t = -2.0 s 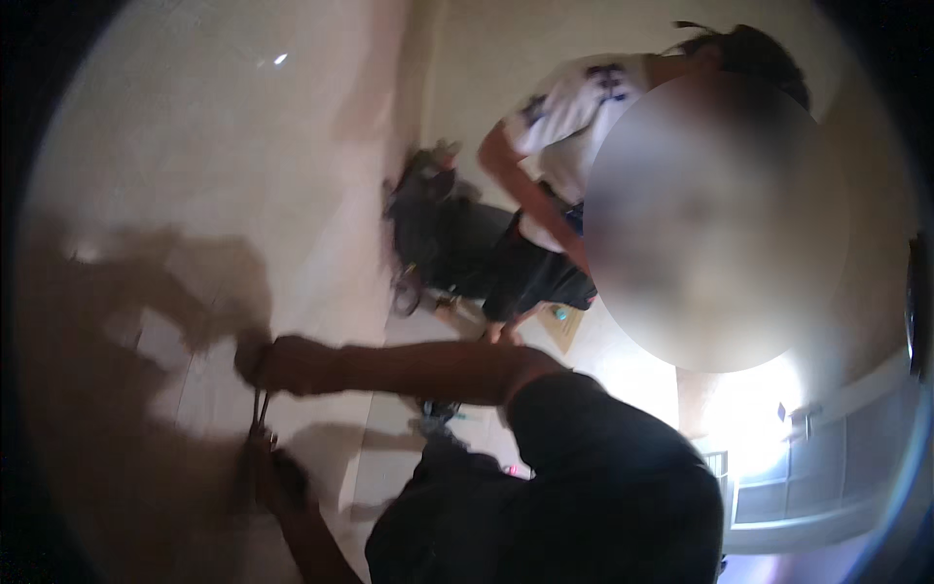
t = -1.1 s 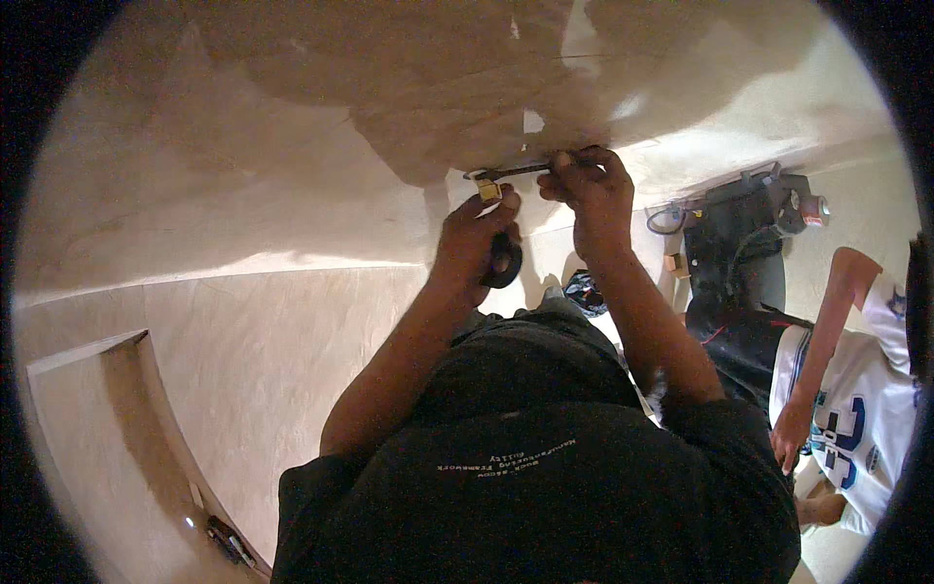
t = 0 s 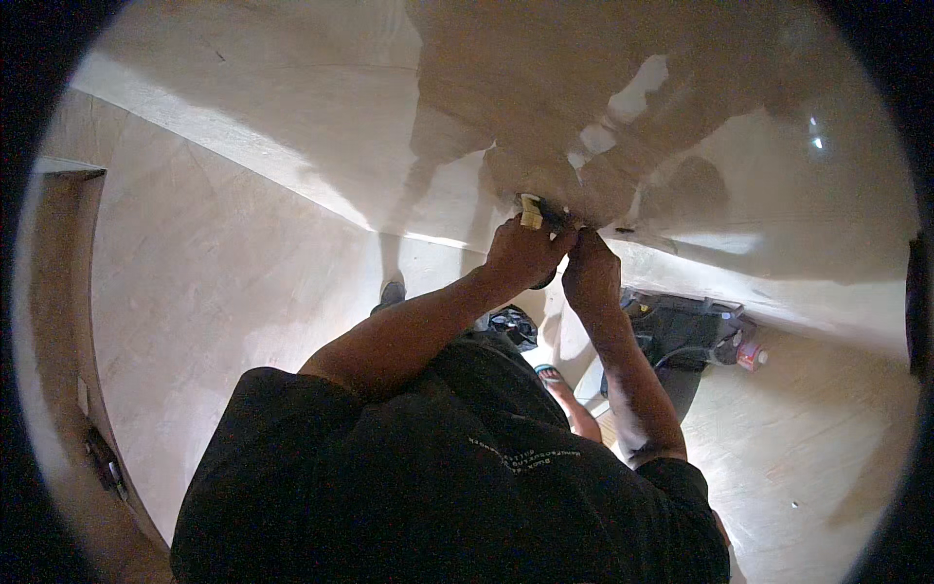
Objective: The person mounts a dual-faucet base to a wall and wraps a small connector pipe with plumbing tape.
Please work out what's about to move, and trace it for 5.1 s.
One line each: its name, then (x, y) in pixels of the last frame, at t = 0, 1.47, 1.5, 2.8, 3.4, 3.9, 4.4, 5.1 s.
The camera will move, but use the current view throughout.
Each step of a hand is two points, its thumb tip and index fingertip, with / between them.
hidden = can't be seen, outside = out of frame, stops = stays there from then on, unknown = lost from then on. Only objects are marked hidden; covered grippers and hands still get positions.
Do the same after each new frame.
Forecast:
dark open-end wrench: (556, 218) (524, 231) (525, 230) (532, 233) (494, 274) (614, 259) (523, 189) hidden
roll of black tape: (544, 279) (446, 286) (450, 283) (450, 269) (411, 272) (475, 282) (522, 267) (551, 252)
small brass connector pipe: (531, 213) (514, 241) (515, 239) (518, 232) (544, 229) (544, 229) (544, 229) (526, 218)
left hand: (571, 236)/(559, 224) (510, 272)/(502, 241) (512, 276)/(505, 243) (494, 256)/(507, 260) (457, 279)/(468, 279) (522, 242)/(521, 260) (529, 204)/(537, 191) (570, 209)/(541, 175)
right hand: (577, 254)/(573, 239) (520, 233)/(539, 234) (518, 232)/(539, 234) (523, 237)/(534, 232) (478, 284)/(476, 278) (628, 294)/(637, 290) (564, 192)/(551, 167) (453, 170)/(439, 161)

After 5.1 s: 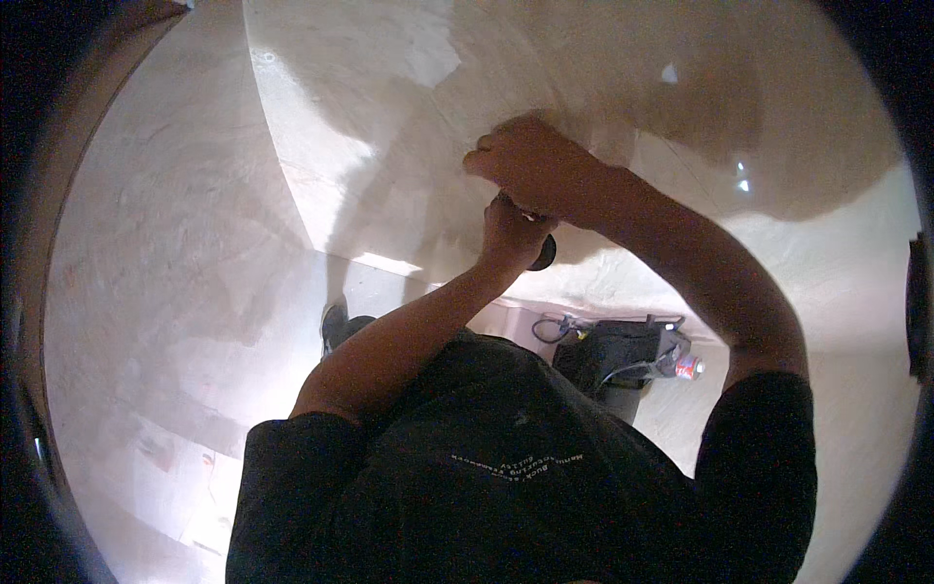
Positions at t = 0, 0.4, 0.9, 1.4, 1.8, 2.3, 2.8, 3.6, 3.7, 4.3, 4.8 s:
dark open-end wrench: hidden hidden (541, 200) (572, 204) (582, 214) (589, 222) (633, 255) (588, 286) (591, 278) (565, 207) (550, 211)
roll of black tape: (543, 254) (542, 269) (544, 270) (533, 272) (521, 272) (498, 274) (481, 259) (493, 239) (493, 239) (493, 268) (499, 269)
left hand: (562, 220)/(537, 194) (558, 216)/(541, 212) (562, 229)/(552, 244) (551, 239)/(541, 232) (547, 225)/(518, 235) (532, 241)/(516, 236) (514, 212)/(519, 227) (522, 198)/(528, 208) (519, 200)/(527, 211) (516, 206)/(530, 237) (524, 213)/(541, 240)
right hand: (500, 175)/(486, 166) (513, 153)/(493, 148) (543, 167)/(524, 162) (618, 194)/(602, 195) (643, 230)/(626, 226) (595, 228)/(601, 212) (651, 261)/(654, 261) (602, 292)/(608, 288) (604, 286)/(613, 281) (585, 219)/(584, 212) (572, 247)/(577, 236)

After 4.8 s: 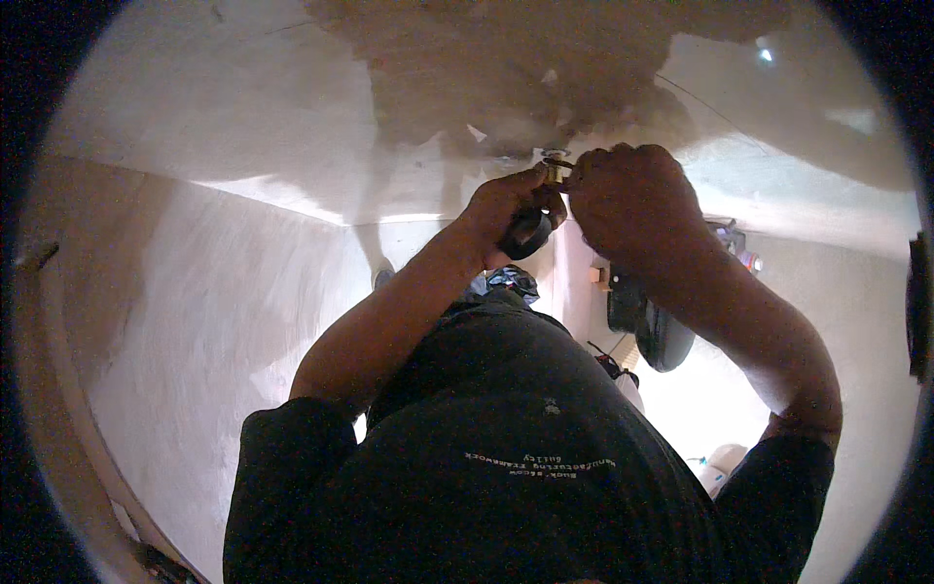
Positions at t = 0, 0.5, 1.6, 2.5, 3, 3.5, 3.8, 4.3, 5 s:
dark open-end wrench: (566, 166) (580, 162) (583, 167) (543, 173) (533, 168) (584, 175) (556, 173) (525, 174) (509, 171)
roll of black tape: (527, 234) (533, 231) (541, 238) (526, 241) (514, 232) (525, 239) (520, 241) (494, 248) (484, 239)
small brass connector pipe: (555, 171) (557, 168) (549, 169) (529, 163) (535, 159) (546, 158) (542, 161) (503, 168) (489, 163)
left hand: (538, 166)/(565, 189) (545, 167)/(569, 191) (539, 164)/(556, 190) (536, 167)/(509, 184) (544, 169)/(511, 175) (554, 183)/(538, 200) (550, 180)/(534, 200) (543, 204)/(506, 190) (539, 193)/(519, 198)
right hand: (601, 205)/(605, 190) (614, 184)/(619, 179) (614, 197)/(609, 182) (551, 184)/(553, 184) (535, 177)/(529, 180) (603, 193)/(601, 188) (569, 185)/(566, 180) (529, 185)/(526, 184) (515, 184)/(503, 186)

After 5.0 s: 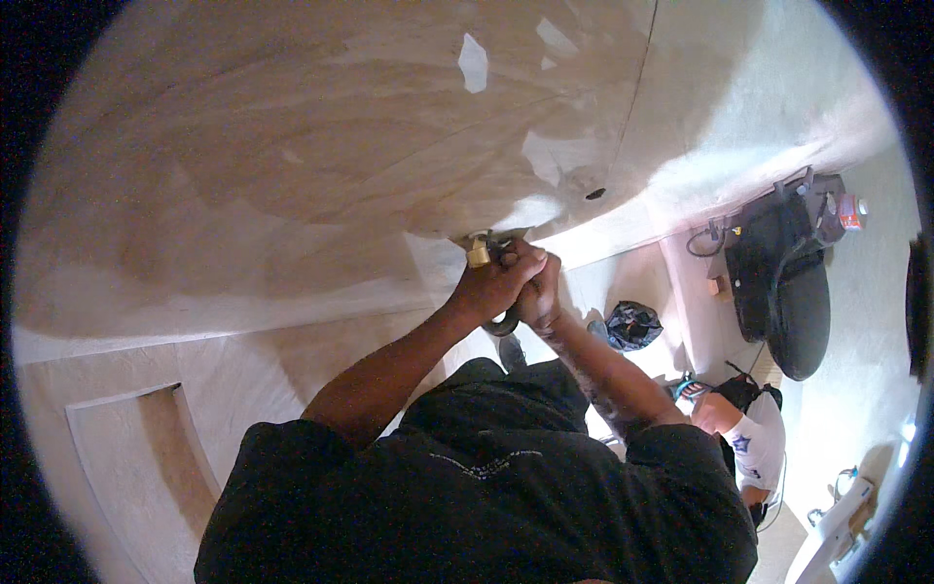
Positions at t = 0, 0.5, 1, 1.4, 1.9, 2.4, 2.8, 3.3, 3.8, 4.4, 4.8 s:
dark open-end wrench: (504, 248) hidden hidden hidden hidden (498, 261) (500, 258) (488, 263) (483, 264) (559, 320) (598, 371)
roll of black tape: (502, 320) (470, 330) (477, 328) (482, 328) (487, 309) (485, 325) (485, 328) (466, 338) (448, 333) (484, 308) (504, 295)
left hand: (538, 258)/(533, 265) (514, 272)/(493, 281) (522, 284)/(493, 280) (493, 277)/(508, 283) (489, 265)/(508, 256) (501, 272)/(516, 295) (507, 271)/(512, 299) (495, 279)/(493, 311) (487, 285)/(473, 310) (475, 254)/(487, 260) (493, 238)/(491, 251)
right hand: (509, 260)/(502, 265) (492, 267)/(479, 263) (505, 261)/(489, 253) (489, 258)/(486, 266) (491, 272)/(498, 248) (494, 277)/(498, 256) (498, 274)/(498, 262) (484, 279)/(481, 278) (466, 277)/(466, 277) (542, 324)/(544, 326) (588, 373)/(592, 375)

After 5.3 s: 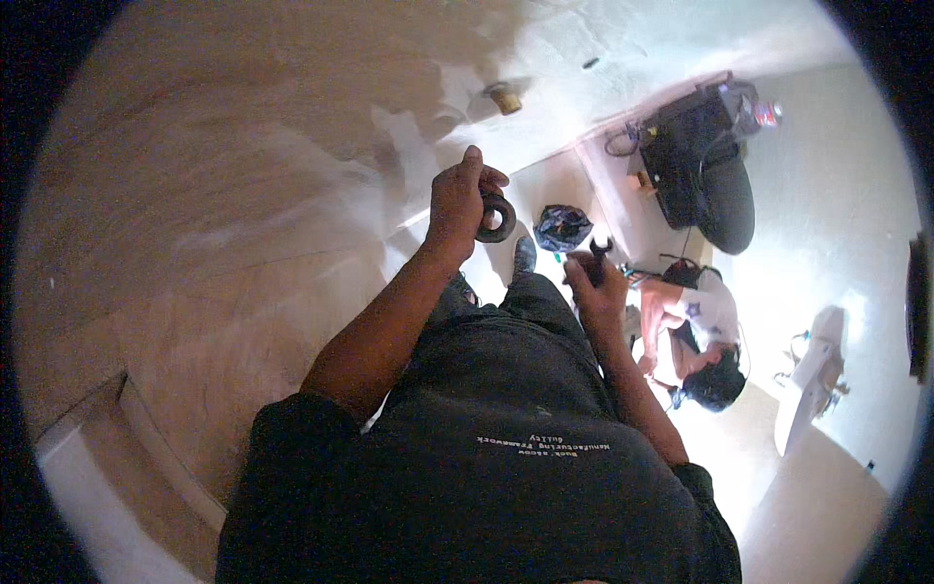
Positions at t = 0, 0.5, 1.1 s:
dark open-end wrench: (597, 267) (577, 211) (541, 149)
roll of black tape: (493, 219) (548, 212) (511, 143)
left hand: (475, 149)/(500, 182) (516, 162)/(531, 181) (514, 163)/(500, 148)
right hand: (567, 267)/(572, 257) (554, 242)/(555, 200) (505, 170)/(525, 131)

